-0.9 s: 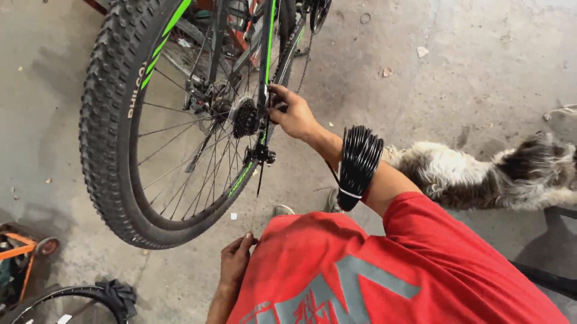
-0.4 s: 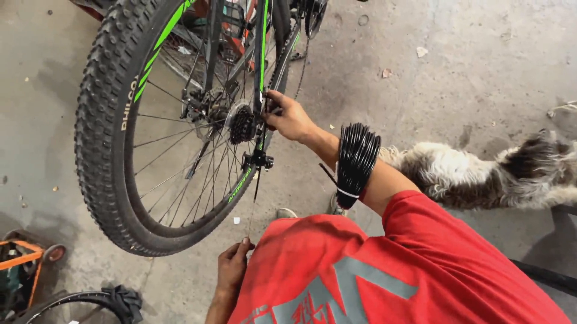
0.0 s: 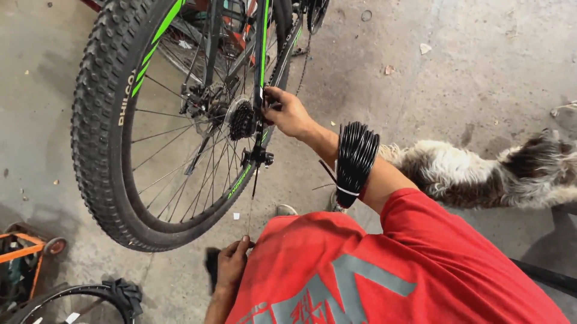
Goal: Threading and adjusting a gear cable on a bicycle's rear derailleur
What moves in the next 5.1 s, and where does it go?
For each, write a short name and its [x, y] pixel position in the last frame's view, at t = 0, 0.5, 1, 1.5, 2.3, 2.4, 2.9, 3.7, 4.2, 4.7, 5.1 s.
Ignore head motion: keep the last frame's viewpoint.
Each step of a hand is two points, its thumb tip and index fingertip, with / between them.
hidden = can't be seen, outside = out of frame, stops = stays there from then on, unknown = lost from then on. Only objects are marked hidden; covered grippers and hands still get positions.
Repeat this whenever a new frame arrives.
gear cable with black housing: [260, 151] [263, 157] [279, 162] [311, 128] [285, 126] [283, 129] [293, 130] [285, 132] stops
left hand: [247, 238]/[254, 248] [257, 242]/[262, 250] [256, 233]/[258, 231] [263, 202]/[267, 200] [256, 163]/[255, 159] [252, 159]/[252, 155] [258, 165]/[260, 164] stops
right hand: [262, 110]/[258, 95] [266, 150]/[270, 148] [272, 188]/[270, 185] [296, 155]/[295, 150] [271, 151]/[269, 145] [268, 156]/[266, 149] [277, 155]/[276, 149] [270, 158]/[268, 153] stops

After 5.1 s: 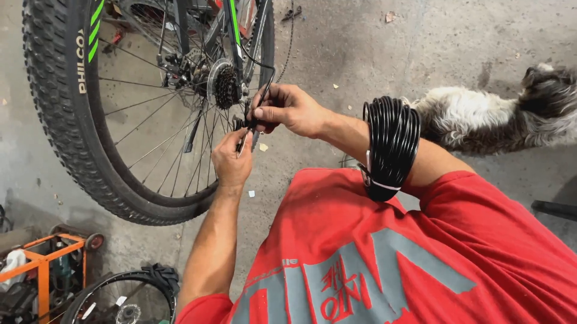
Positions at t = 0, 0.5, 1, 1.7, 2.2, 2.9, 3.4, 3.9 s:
gear cable with black housing: [268, 87] [268, 87] [286, 105] [286, 101] [273, 96] [274, 96] [276, 84] [275, 84]
left hand: [250, 132]/[249, 130] [244, 133]/[246, 129] [234, 140]/[239, 136] [241, 179]/[239, 178] [254, 159]/[252, 153] [265, 146]/[271, 146] [275, 141]/[282, 140] [273, 146]/[280, 146]
right hand: [252, 114]/[251, 110] [253, 112]/[251, 106] [284, 129]/[281, 128] [279, 136]/[278, 130] [261, 135]/[260, 128] [261, 120]/[262, 114] [255, 119]/[255, 115] [256, 116]/[255, 112]

